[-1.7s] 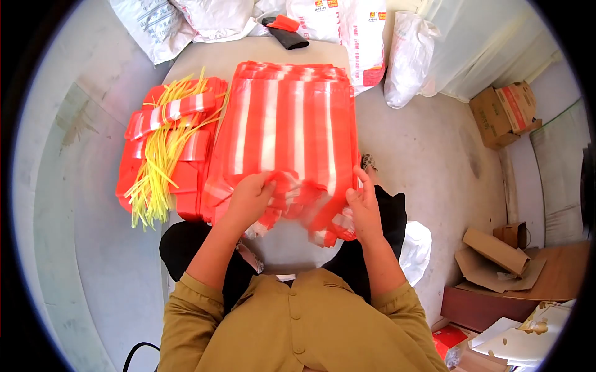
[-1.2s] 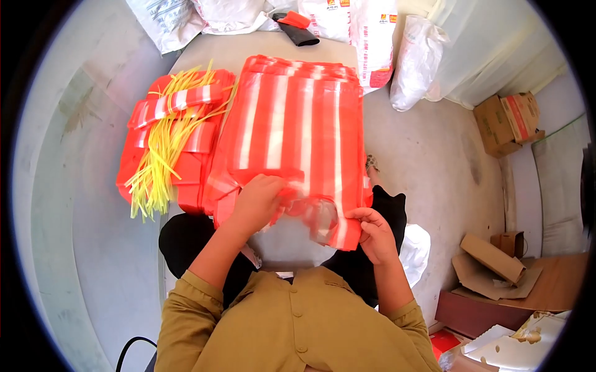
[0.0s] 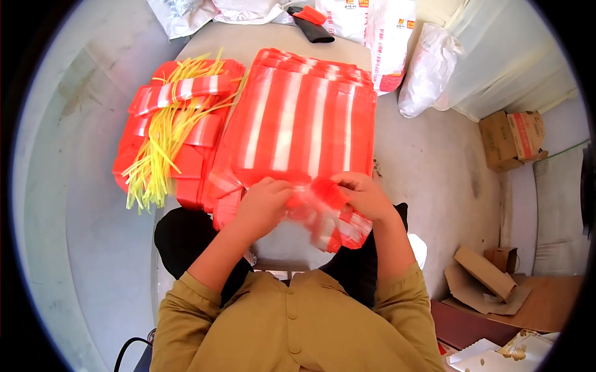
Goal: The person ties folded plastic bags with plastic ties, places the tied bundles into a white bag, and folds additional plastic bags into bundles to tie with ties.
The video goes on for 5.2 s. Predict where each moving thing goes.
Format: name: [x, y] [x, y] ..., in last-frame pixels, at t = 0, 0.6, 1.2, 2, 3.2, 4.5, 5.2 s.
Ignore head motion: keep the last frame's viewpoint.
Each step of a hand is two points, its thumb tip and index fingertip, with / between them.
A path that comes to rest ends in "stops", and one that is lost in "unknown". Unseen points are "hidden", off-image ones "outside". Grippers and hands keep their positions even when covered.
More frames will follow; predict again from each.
red and white striped plastic bag bundle: [304, 138] [300, 135] [302, 134] [303, 131] [295, 148] [299, 139] [297, 150]
left hand: [284, 207]/[293, 194] [285, 209]/[292, 195] [288, 198]/[298, 189] [294, 190]/[297, 173] [254, 192]/[255, 176] [244, 154]/[236, 145] [239, 183]/[242, 169]
right hand: [330, 187]/[323, 184] [309, 178]/[310, 170] [304, 179]/[302, 173] [310, 203]/[305, 186] [321, 193]/[321, 190] [324, 184]/[316, 162] [335, 192]/[327, 180]

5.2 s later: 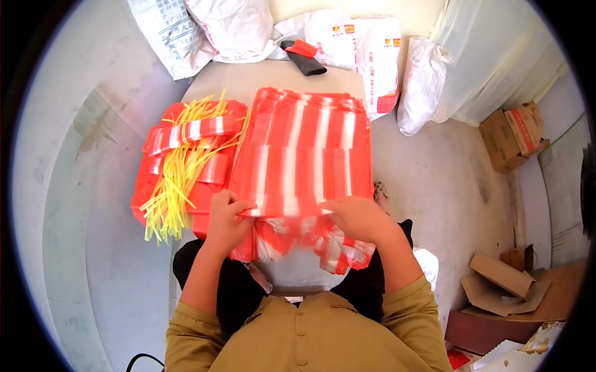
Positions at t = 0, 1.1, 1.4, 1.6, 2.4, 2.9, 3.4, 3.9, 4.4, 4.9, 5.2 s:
red and white striped plastic bag bundle: [298, 182] [296, 189] [302, 190] [303, 190] [303, 187] [306, 187] [310, 182] [299, 206] [302, 206] [305, 209] [301, 212]
left hand: [248, 215]/[250, 202] [260, 188]/[243, 165] [291, 220]/[291, 186] [279, 216]/[281, 185] [263, 185]/[264, 170] [289, 204]/[298, 179] [270, 193]/[277, 179] [294, 231]/[297, 216] [295, 244]/[290, 217] [296, 247]/[286, 219] [301, 254]/[277, 213]
right hand: [336, 217]/[328, 207] [314, 216]/[309, 192] [311, 219]/[305, 188] [326, 214]/[321, 186] [342, 179]/[339, 170] [314, 205]/[310, 178] [350, 188]/[340, 176] [293, 216]/[290, 188] [292, 184]/[292, 161] [305, 221]/[325, 193] [298, 227]/[319, 194]

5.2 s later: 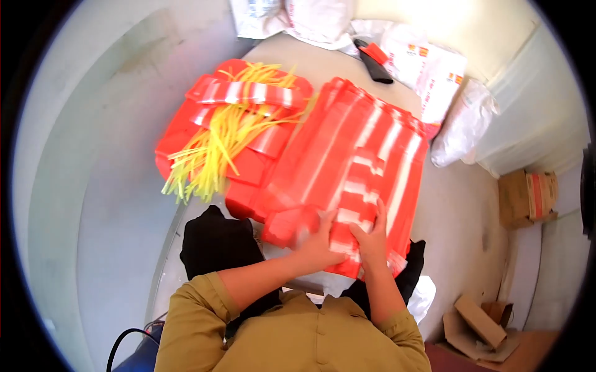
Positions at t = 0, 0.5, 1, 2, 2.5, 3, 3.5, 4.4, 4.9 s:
red and white striped plastic bag bundle: [356, 212] [362, 214] [368, 217] [346, 211] [350, 197] [342, 190] [343, 188] [343, 182] [335, 187]
yellow plastic tie: hidden hidden [295, 165] [290, 187] [305, 185] [364, 197] [364, 194] [321, 165] [323, 160]
left hand: [343, 254]/[332, 206] [255, 169]/[248, 165] [334, 225]/[341, 223] [339, 245]/[345, 237] [342, 204]/[329, 179] [335, 199]/[332, 170] [332, 202]/[336, 176] [329, 202]/[333, 182] [307, 177]/[309, 168]
right hand: [350, 226]/[375, 200] [362, 224]/[379, 200] [377, 217]/[358, 210] [351, 218]/[348, 200] [359, 201]/[361, 189] [404, 202]/[404, 198] [380, 203]/[380, 202] [342, 177]/[340, 175] [340, 175]/[339, 170]

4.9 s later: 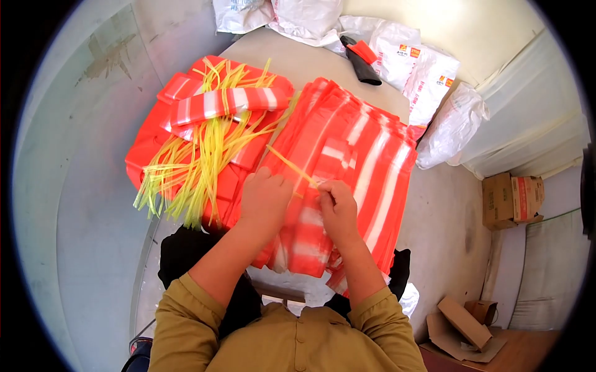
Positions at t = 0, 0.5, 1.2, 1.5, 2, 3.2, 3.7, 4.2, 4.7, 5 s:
yellow plastic tie: [304, 176] [328, 197] [328, 192] [327, 200] [320, 196] [324, 201] [320, 188] [343, 199] [328, 184] [334, 183]
left hand: [285, 195]/[287, 185] [324, 200]/[329, 184] [319, 196]/[315, 195] [320, 199]/[320, 195] [308, 195]/[307, 193] [312, 196]/[308, 192] [316, 197]/[314, 193] [320, 198]/[329, 178] [323, 198]/[318, 200] [320, 203]/[315, 199]
right hand: [322, 192]/[321, 188] [318, 201]/[316, 192] [327, 201]/[325, 189] [335, 202]/[330, 194] [334, 199]/[333, 192] [335, 203]/[337, 206] [324, 198]/[321, 196] [328, 195]/[322, 195] [322, 205]/[323, 194] [327, 202]/[326, 186]

